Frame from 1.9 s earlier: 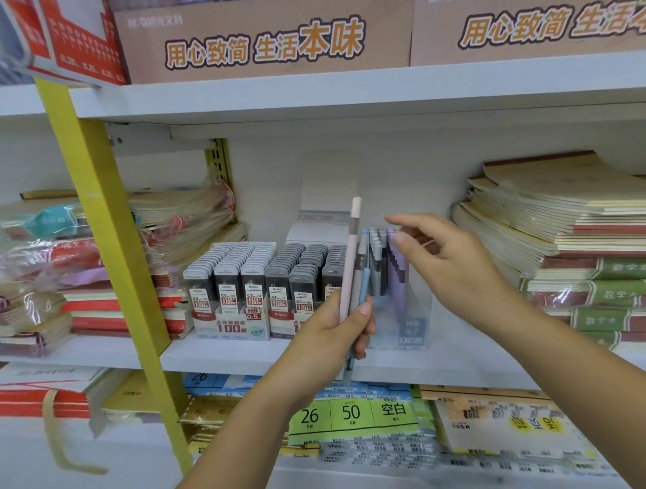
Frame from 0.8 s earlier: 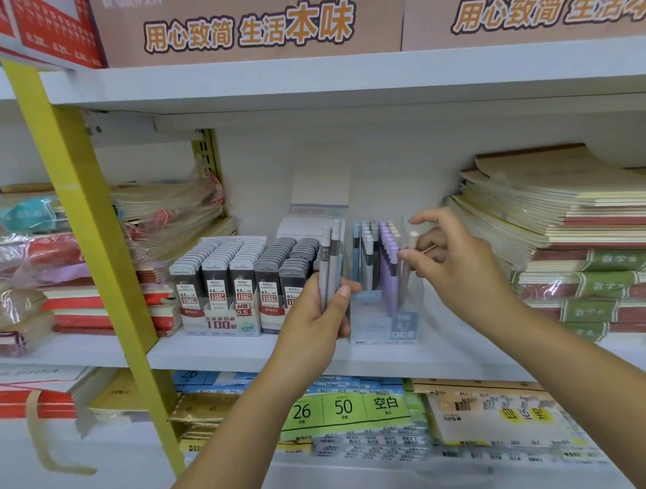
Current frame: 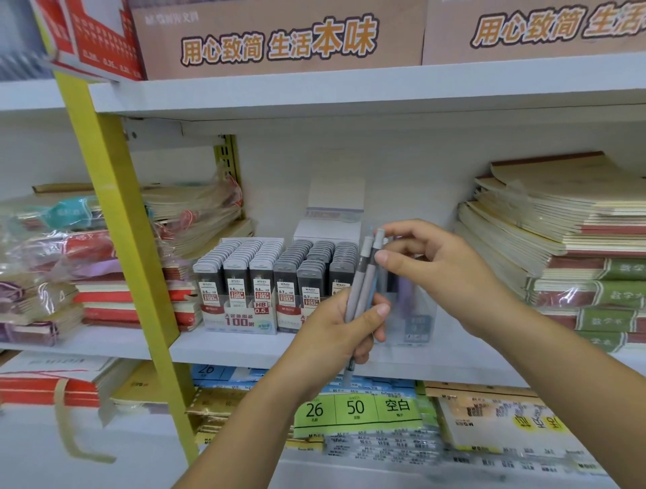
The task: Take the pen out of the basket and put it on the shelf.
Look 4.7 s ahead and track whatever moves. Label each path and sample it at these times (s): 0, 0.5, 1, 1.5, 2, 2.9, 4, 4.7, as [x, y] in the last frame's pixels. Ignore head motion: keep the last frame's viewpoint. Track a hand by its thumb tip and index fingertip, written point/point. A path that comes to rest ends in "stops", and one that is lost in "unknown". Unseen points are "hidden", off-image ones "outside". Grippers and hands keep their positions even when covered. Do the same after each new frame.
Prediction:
grey pen: [367, 282] [408, 235] [394, 258] [394, 253] [394, 257] hidden hidden hidden
light blue pen: hidden [340, 301] [337, 297] [342, 301] [342, 299] [361, 298] [393, 221] [368, 244]
light blue pen: hidden [337, 277] [333, 275] [337, 279] [336, 277] [356, 276] [315, 259] [312, 260]
grey pen: [356, 285] [328, 285] [325, 286] [328, 284] [329, 283] [345, 282] [303, 261] [299, 265]
left hand: [383, 306]/[387, 311] [341, 291]/[357, 296] [338, 292]/[356, 291] [343, 289]/[357, 283] [343, 288]/[357, 281] [362, 289]/[380, 286] [307, 265]/[319, 273] [304, 270]/[317, 277]
right hand: [374, 253]/[372, 230] [411, 207]/[425, 187] [391, 231]/[403, 225] [392, 218]/[395, 217] [393, 225]/[394, 224] [370, 267]/[362, 244] [379, 207]/[364, 177] [364, 224]/[367, 211]

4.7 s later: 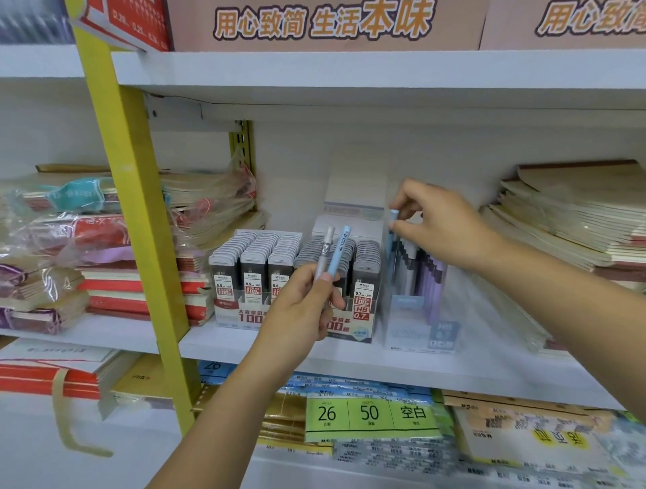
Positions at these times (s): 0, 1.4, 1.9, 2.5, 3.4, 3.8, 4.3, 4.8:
light blue pen: [335, 262] [381, 261] [382, 280] [406, 242] [396, 264] stops
grey pen: [321, 266] [363, 270] [331, 260] [340, 263] [340, 274] [343, 274] [357, 269] [414, 253]
left hand: [326, 272]/[339, 280] [368, 280]/[387, 274] [358, 269]/[361, 259] [337, 266]/[354, 267] [342, 275]/[357, 272] [342, 278]/[358, 274] [354, 276]/[371, 270] [384, 290]/[397, 281]
right hand: [389, 226]/[393, 212] [380, 236]/[376, 223] [387, 286]/[387, 280] [409, 207]/[409, 189] [391, 238]/[390, 227] [400, 246]/[390, 249] [405, 230]/[392, 230] [434, 220]/[432, 205]

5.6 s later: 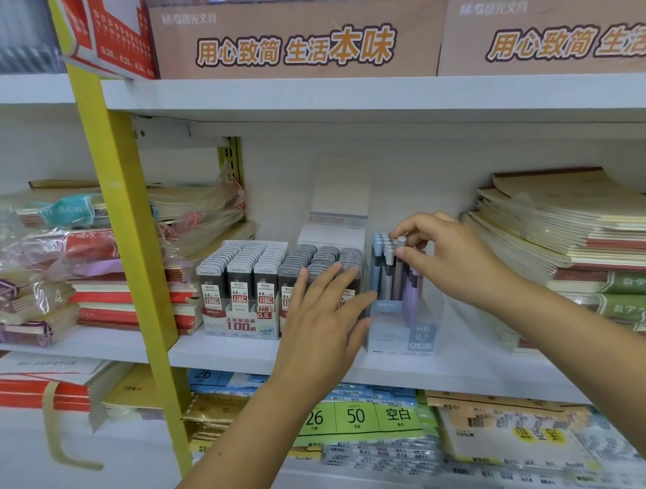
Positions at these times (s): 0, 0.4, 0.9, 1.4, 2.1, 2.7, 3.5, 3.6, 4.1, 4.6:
light blue pen: hidden hidden hidden hidden hidden hidden [378, 454] [380, 458] [391, 435] [445, 277]
light blue pen: hidden hidden hidden hidden hidden hidden [337, 433] [337, 412] [325, 380] [333, 300]
grey pen: hidden hidden hidden hidden hidden hidden hidden hidden [319, 374] [326, 297]
grey pen: hidden hidden hidden hidden hidden hidden hidden hidden [307, 397] [311, 352]
light blue pen: hidden hidden hidden hidden hidden hidden [323, 439] [319, 420] [313, 400] [327, 322]
left hand: [366, 318]/[370, 294] [364, 317]/[369, 294] outside/[339, 487] outside outside outside [332, 479]/[338, 488] [329, 457]/[329, 471] [335, 415]/[334, 427] [344, 323]/[352, 337]
right hand: [395, 248]/[390, 236] [391, 253]/[394, 252] [396, 466]/[390, 465] outside outside outside [371, 455]/[373, 456] [382, 460]/[387, 458] [402, 434]/[400, 421] [469, 250]/[465, 247]

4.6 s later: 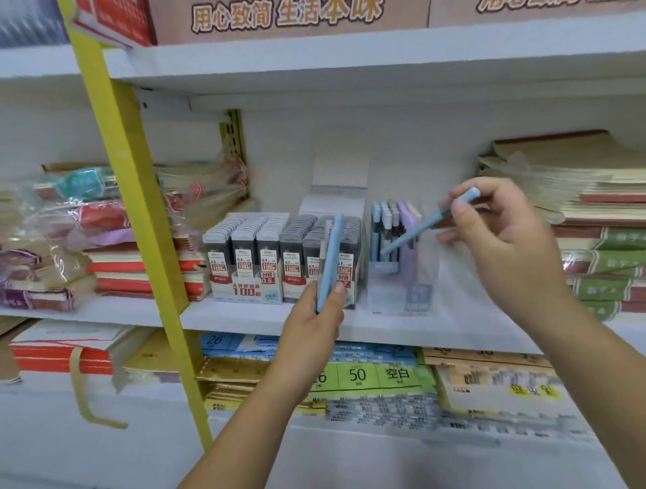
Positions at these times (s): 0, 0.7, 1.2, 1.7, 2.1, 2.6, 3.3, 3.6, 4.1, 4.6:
light blue pen: [430, 222] [369, 230] [370, 229] [370, 230] hidden hidden hidden hidden hidden hidden
light blue pen: [331, 260] [325, 234] [329, 236] [336, 231] [372, 219] [330, 251] [380, 225] [372, 232] [372, 238] [373, 231]
grey pen: [324, 257] [318, 230] [320, 232] [333, 223] [337, 234] [304, 213] [327, 230] [329, 233] [336, 232] [378, 245]
grey pen: [312, 311] [316, 248] [316, 250] [323, 246] [309, 236] [291, 223] hidden hidden hidden [308, 257]
light blue pen: [325, 280] [322, 250] [323, 251] [330, 245] [329, 241] [296, 218] [308, 236] [311, 239] [314, 242] [301, 250]
left hand: [341, 282]/[349, 294] [335, 255]/[340, 268] [336, 258]/[342, 269] [346, 254]/[355, 263] [348, 255]/[359, 263] [320, 242]/[324, 241] [322, 245]/[337, 252] [324, 248]/[340, 254] [331, 252]/[347, 256] [335, 274]/[341, 266]
right hand: [458, 202]/[452, 197] [374, 215]/[367, 204] [373, 213]/[372, 199] [379, 198]/[369, 183] [376, 197]/[383, 181] [343, 261]/[335, 247] [379, 208]/[381, 190] [370, 220]/[373, 200] [373, 218]/[371, 207] [391, 232]/[393, 222]

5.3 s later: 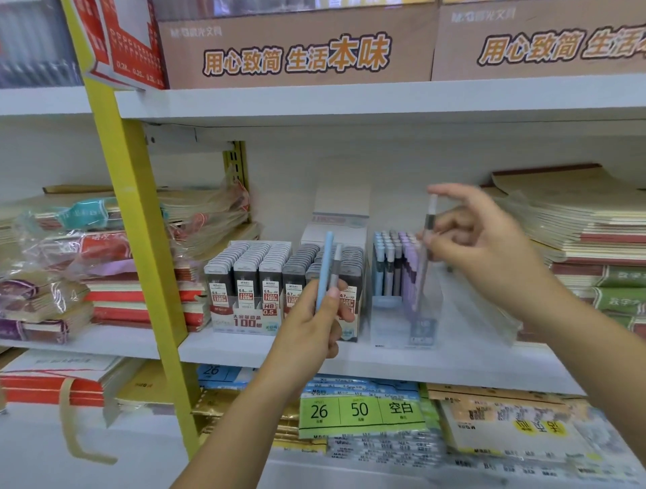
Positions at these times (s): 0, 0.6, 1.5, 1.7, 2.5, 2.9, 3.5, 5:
grey pen: [424, 252] [399, 269] hidden hidden hidden hidden hidden hidden
grey pen: [333, 282] [340, 289] [362, 300] [385, 282] [398, 275] hidden hidden hidden
light blue pen: [324, 274] [331, 284] [356, 283] [354, 294] [345, 295] [361, 296] [371, 316] [376, 279]
left hand: [336, 286]/[350, 285] [338, 295]/[354, 296] [364, 298]/[385, 294] [363, 311]/[383, 310] [342, 308]/[359, 309] [355, 312]/[371, 306] [358, 301]/[354, 287] [335, 367]/[334, 333]
right hand: [420, 236]/[426, 186] [398, 254]/[394, 235] [376, 259]/[370, 236] [399, 251]/[396, 232] [395, 262]/[392, 246] [386, 265]/[382, 232] [363, 314]/[359, 281] [401, 331]/[397, 311]

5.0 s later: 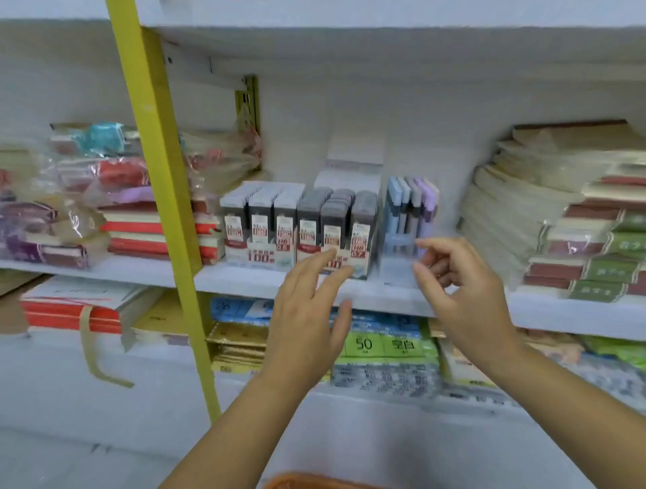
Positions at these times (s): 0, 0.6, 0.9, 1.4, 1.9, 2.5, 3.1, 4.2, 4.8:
pale pink pen: hidden outside outside outside outside outside [409, 389] [466, 204] [445, 219]
bunch of grey and pink pens: hidden outside outside outside outside [319, 485] [341, 407] [323, 207] [324, 212]
left hand: [347, 297]/[347, 266] outside outside outside outside outside [342, 411]/[345, 425] [327, 219]/[332, 239] [331, 224]/[334, 241]
right hand: [414, 263]/[412, 242] outside outside outside outside outside [422, 409]/[406, 404] [463, 190]/[470, 194] [424, 213]/[448, 214]

